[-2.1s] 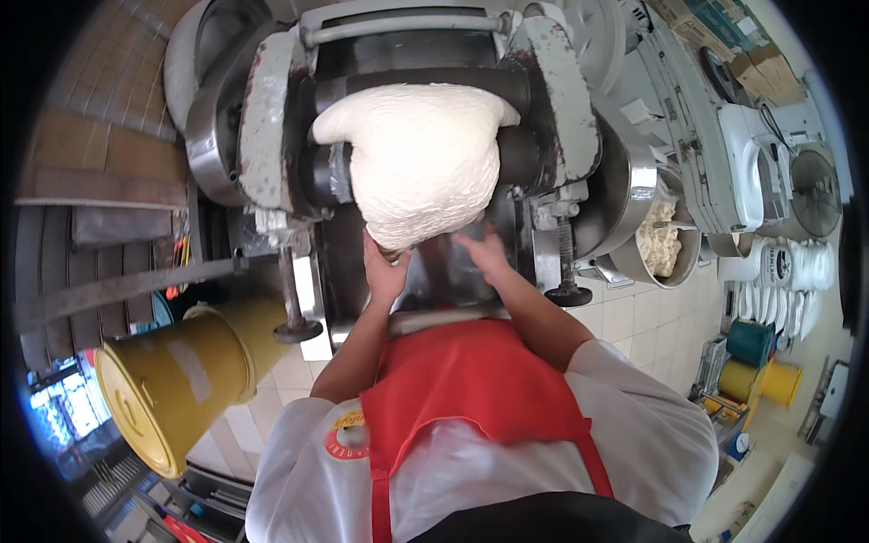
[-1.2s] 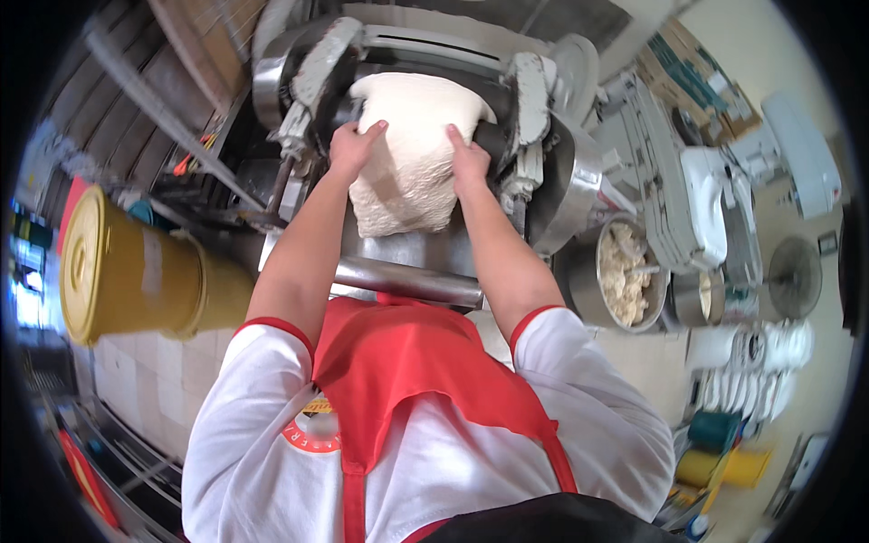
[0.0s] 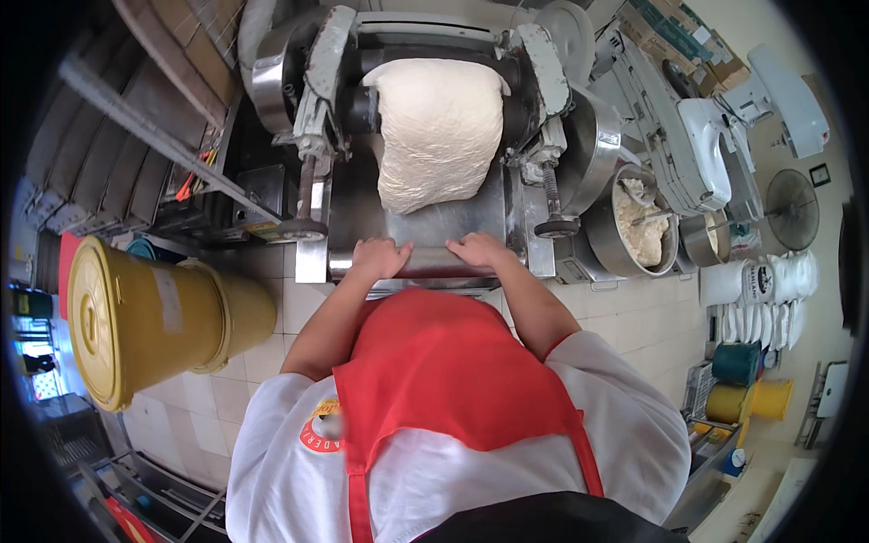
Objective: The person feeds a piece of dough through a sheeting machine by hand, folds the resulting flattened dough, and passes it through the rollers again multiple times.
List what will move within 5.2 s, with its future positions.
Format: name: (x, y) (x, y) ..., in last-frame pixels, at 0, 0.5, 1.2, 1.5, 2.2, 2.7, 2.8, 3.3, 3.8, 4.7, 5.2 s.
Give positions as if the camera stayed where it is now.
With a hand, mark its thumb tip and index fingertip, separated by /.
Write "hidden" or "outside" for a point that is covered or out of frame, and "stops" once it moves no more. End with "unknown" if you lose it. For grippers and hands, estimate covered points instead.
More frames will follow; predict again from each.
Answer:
large smooth white dough: (436, 132) (437, 120) (446, 102) (452, 107) (434, 102) (446, 120) stops
left hand: (410, 246)/(389, 253) (427, 196)/(391, 182) (407, 116)/(398, 123) (392, 122)/(370, 115) (408, 166)/(398, 150) (390, 227)/(391, 222) (405, 253)/(406, 250) (401, 370)/(393, 367) (470, 374)/(461, 376) (475, 397)/(465, 404) (466, 408)/(460, 415)
right hand: (448, 245)/(461, 251) (441, 203)/(458, 192) (461, 119)/(467, 124) (489, 136)/(491, 132) (438, 149)/(449, 134) (516, 220)/(516, 213) (589, 251)/(591, 246) (633, 239)/(638, 233) (657, 259)/(661, 258) (639, 226)/(638, 228) (652, 235)/(653, 232)

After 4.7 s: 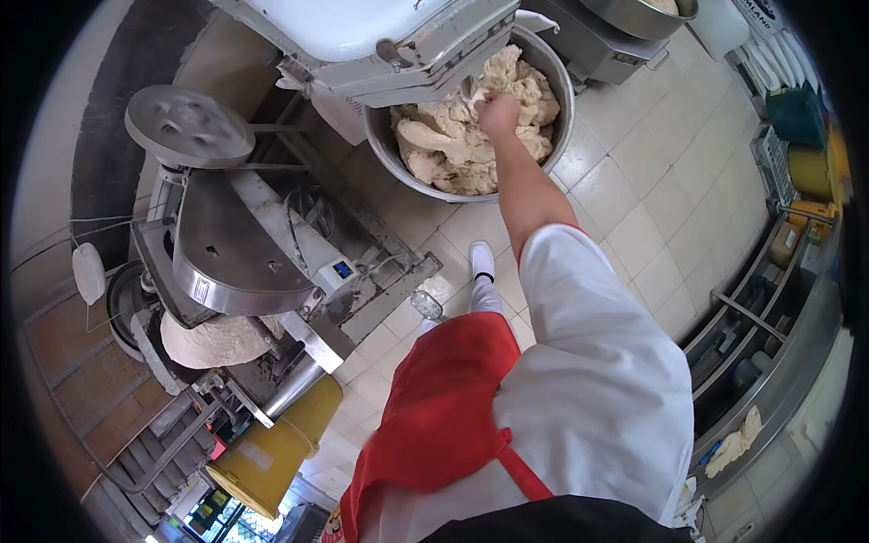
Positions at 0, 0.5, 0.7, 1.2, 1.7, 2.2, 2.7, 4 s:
large smooth white dough: (215, 339) (215, 339) (215, 339) (215, 339) (218, 298) (195, 318) (227, 296) (219, 289)
left hand: (387, 447)/(389, 449) (393, 451)/(398, 452) (379, 444)/(378, 441) (268, 359)/(260, 352) (258, 333)/(253, 316) (208, 370)/(198, 358) (262, 325)/(254, 306) (282, 349)/(283, 343)
right hand: (479, 103)/(486, 101) (508, 97)/(510, 88) (524, 180)/(534, 199) (277, 378)/(275, 363) (255, 339)/(246, 303) (218, 331)/(220, 315) (255, 332)/(252, 307) (297, 331)/(302, 323)

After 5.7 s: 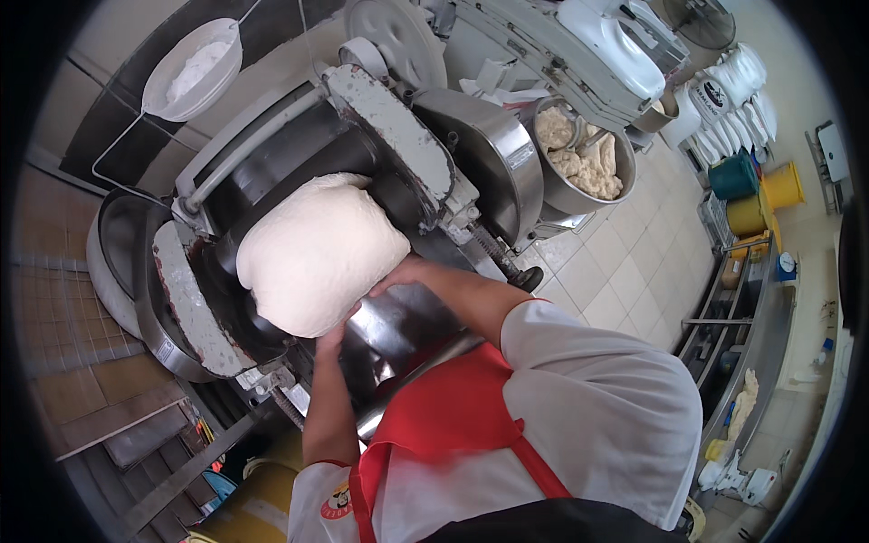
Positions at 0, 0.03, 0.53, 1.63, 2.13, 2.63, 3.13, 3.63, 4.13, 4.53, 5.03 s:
large smooth white dough: (320, 254) (322, 252) (325, 245) (334, 231) (354, 219) (336, 222) (330, 251) (351, 211) (325, 237) (327, 255) (345, 225)
left hand: (362, 306)/(343, 286) (360, 306)/(341, 283) (309, 295)/(296, 291) (341, 294)/(320, 283) (380, 314)/(352, 321) (363, 306)/(344, 287) (302, 317)/(263, 311) (371, 292)/(319, 293) (331, 297)/(311, 297) (316, 338)/(295, 338) (374, 303)/(347, 279)
right hand: (375, 298)/(364, 268) (377, 299)/(363, 271) (360, 245)/(366, 234) (368, 255)/(376, 226) (418, 265)/(426, 245) (392, 273)/(377, 246) (405, 222)/(399, 218) (397, 279)/(392, 242) (375, 254)/(376, 232) (408, 267)/(409, 259) (387, 288)/(376, 267)

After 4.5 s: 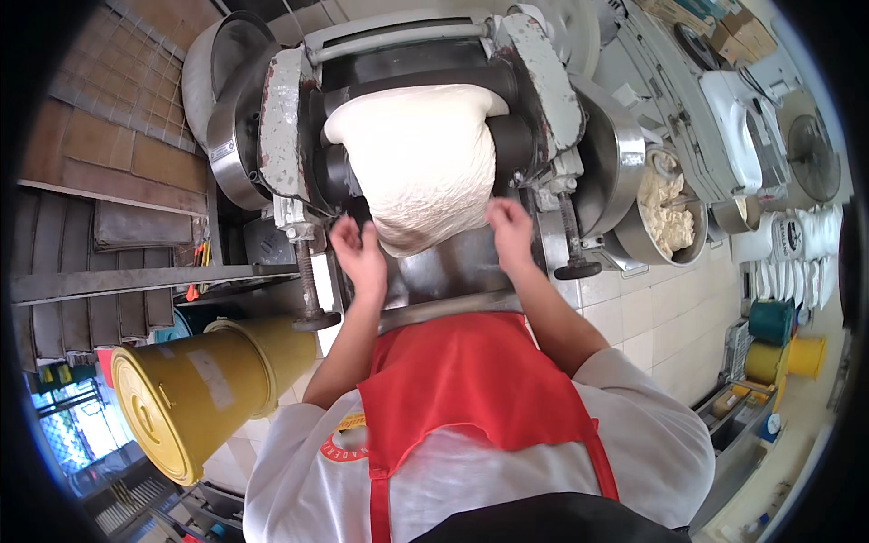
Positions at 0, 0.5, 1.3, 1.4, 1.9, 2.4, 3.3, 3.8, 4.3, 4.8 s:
large smooth white dough: (418, 163) (444, 150) (432, 148) (432, 148) (415, 154) (428, 163) (423, 163) (430, 158) (427, 148) (423, 157)
left hand: (370, 226)/(349, 217) (437, 226)/(421, 196) (389, 238)/(361, 228) (422, 257)/(393, 246) (421, 215)/(407, 195) (399, 251)/(374, 238) (398, 191)/(385, 180) (443, 241)/(401, 227) (427, 211)/(417, 192) (394, 253)/(370, 243)
right hand: (488, 208)/(490, 203) (455, 220)/(452, 199) (491, 210)/(499, 198) (476, 236)/(500, 222) (437, 207)/(453, 178) (499, 209)/(509, 197) (465, 167)/(480, 160) (462, 224)/(492, 203) (457, 194)/(468, 173) (486, 214)/(493, 206)

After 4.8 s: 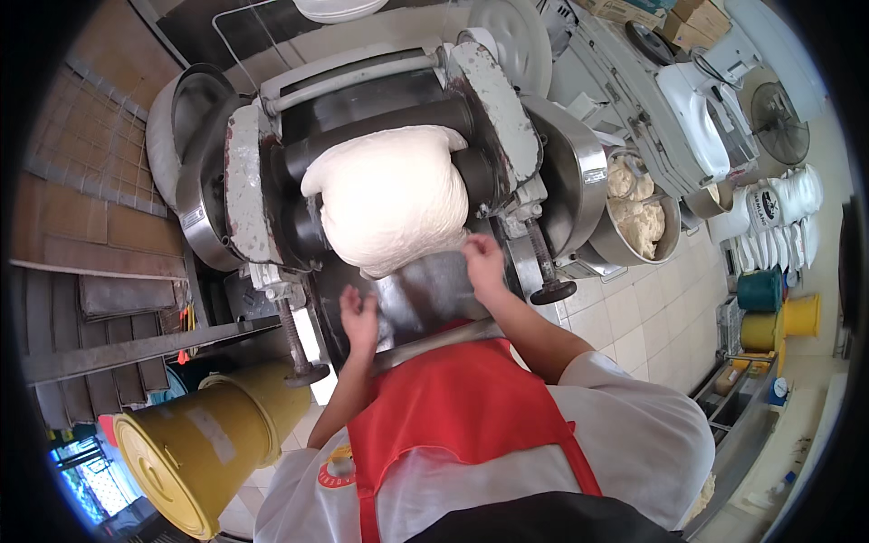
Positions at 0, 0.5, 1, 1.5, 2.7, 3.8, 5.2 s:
left hand: (373, 294)/(349, 285) (405, 266)/(396, 237) (352, 260)/(333, 241) (408, 263)/(393, 236) stops
right hand: (458, 246)/(465, 237) (425, 254)/(423, 224) (460, 206)/(463, 194) (431, 257)/(426, 232) (422, 262)/(420, 233) (423, 255)/(429, 224) (430, 247)/(429, 221)

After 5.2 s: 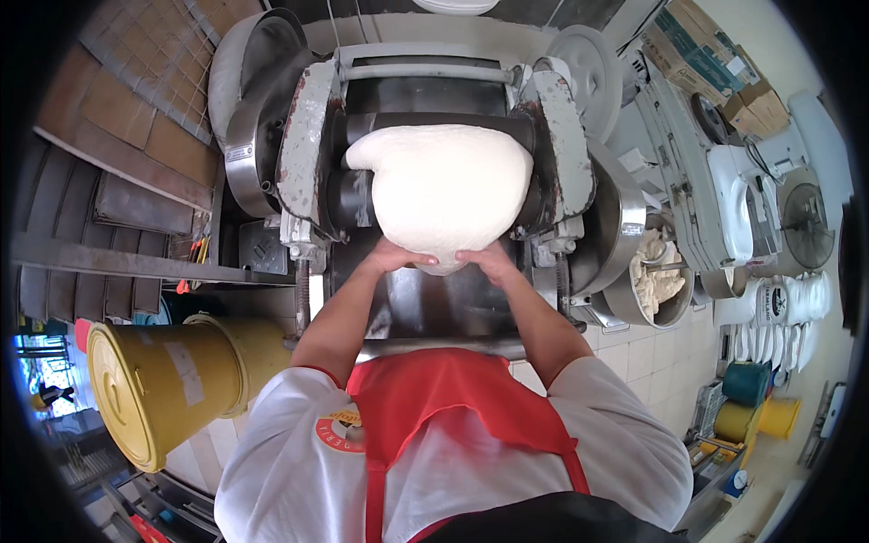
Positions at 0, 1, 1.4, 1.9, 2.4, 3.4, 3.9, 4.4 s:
left hand: (434, 260)/(426, 231) (445, 262)/(400, 222) (436, 237)/(412, 223) (393, 283)/(370, 267) (425, 274)/(421, 249) (434, 258)/(411, 236) (415, 225)/(402, 219) (399, 271)/(401, 270)
right hand: (456, 251)/(460, 226) (458, 255)/(467, 230) (486, 227)/(491, 213) (499, 256)/(504, 253) (454, 274)/(451, 247) (446, 265)/(468, 237) (473, 229)/(486, 216) (497, 253)/(495, 252)

